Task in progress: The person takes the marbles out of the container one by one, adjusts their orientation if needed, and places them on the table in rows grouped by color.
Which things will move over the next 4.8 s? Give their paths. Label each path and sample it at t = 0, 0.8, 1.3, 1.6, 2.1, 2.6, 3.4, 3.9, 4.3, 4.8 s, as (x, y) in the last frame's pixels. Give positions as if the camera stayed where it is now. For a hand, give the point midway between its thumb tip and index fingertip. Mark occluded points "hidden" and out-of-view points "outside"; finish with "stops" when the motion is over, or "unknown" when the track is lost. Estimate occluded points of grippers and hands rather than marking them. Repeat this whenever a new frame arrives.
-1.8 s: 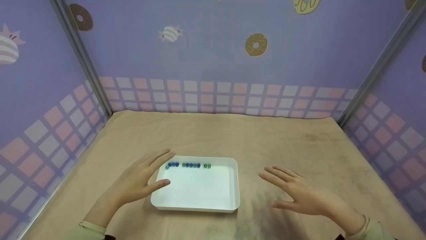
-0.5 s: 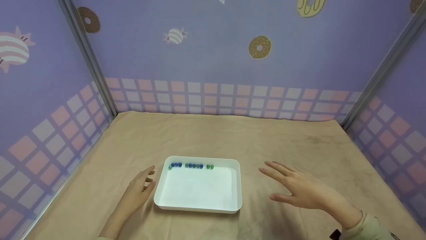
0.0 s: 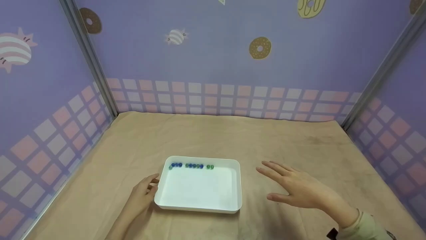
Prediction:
right hand: (259, 178) (255, 178) (243, 169) (234, 165) (221, 155) (211, 155) (208, 158) (207, 163) stops

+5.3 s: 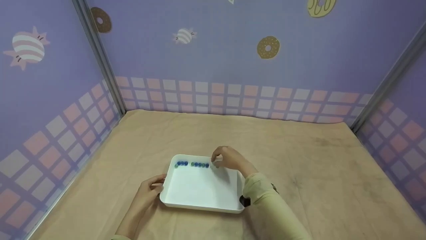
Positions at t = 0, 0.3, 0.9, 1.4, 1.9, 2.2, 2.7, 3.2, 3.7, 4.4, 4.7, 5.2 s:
green glass marble: (214, 163) (215, 159) (231, 148) (244, 150) (253, 158) (253, 163) (253, 169) (251, 171) (250, 172) stops
right hand: (211, 160) (213, 156) (228, 146) (241, 147) (250, 154) (250, 159) (250, 165) (248, 167) (246, 169) stops

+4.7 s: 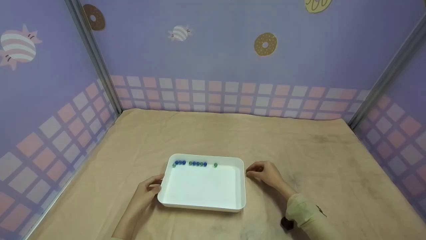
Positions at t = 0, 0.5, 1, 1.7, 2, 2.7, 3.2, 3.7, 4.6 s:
right hand: (244, 169) (244, 169) (244, 170) (244, 169) (244, 169) (247, 166) (248, 162) (245, 158) (232, 153)

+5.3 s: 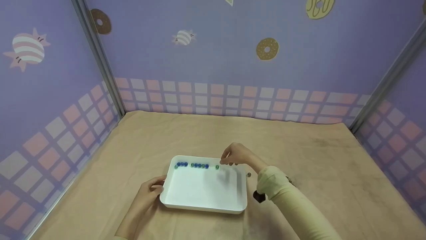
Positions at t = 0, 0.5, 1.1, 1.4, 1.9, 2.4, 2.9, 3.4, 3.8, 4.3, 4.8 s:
green glass marble: (217, 167) (217, 167) (217, 167) (216, 168) hidden hidden hidden (214, 167) (217, 164) (222, 161) (232, 160)
right hand: (219, 159) (216, 161) (214, 164) (217, 163) (217, 161) (217, 161) (218, 161) (213, 165) (216, 161) (220, 160) (230, 158)

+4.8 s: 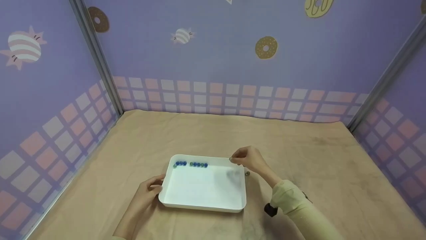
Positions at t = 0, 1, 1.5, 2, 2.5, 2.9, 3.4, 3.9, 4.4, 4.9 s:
green glass marble: (231, 159) (247, 163) (252, 166) (254, 170) stops
right hand: (229, 157) (246, 161) (250, 164) (252, 167) (252, 169) stops

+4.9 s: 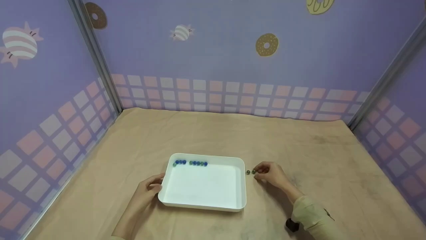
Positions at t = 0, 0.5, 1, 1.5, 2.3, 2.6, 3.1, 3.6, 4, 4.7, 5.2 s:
right hand: (251, 170) (251, 170) (251, 170) (251, 171) (252, 170) (255, 170) (258, 164) (259, 162) (259, 162) (255, 156) (249, 151)

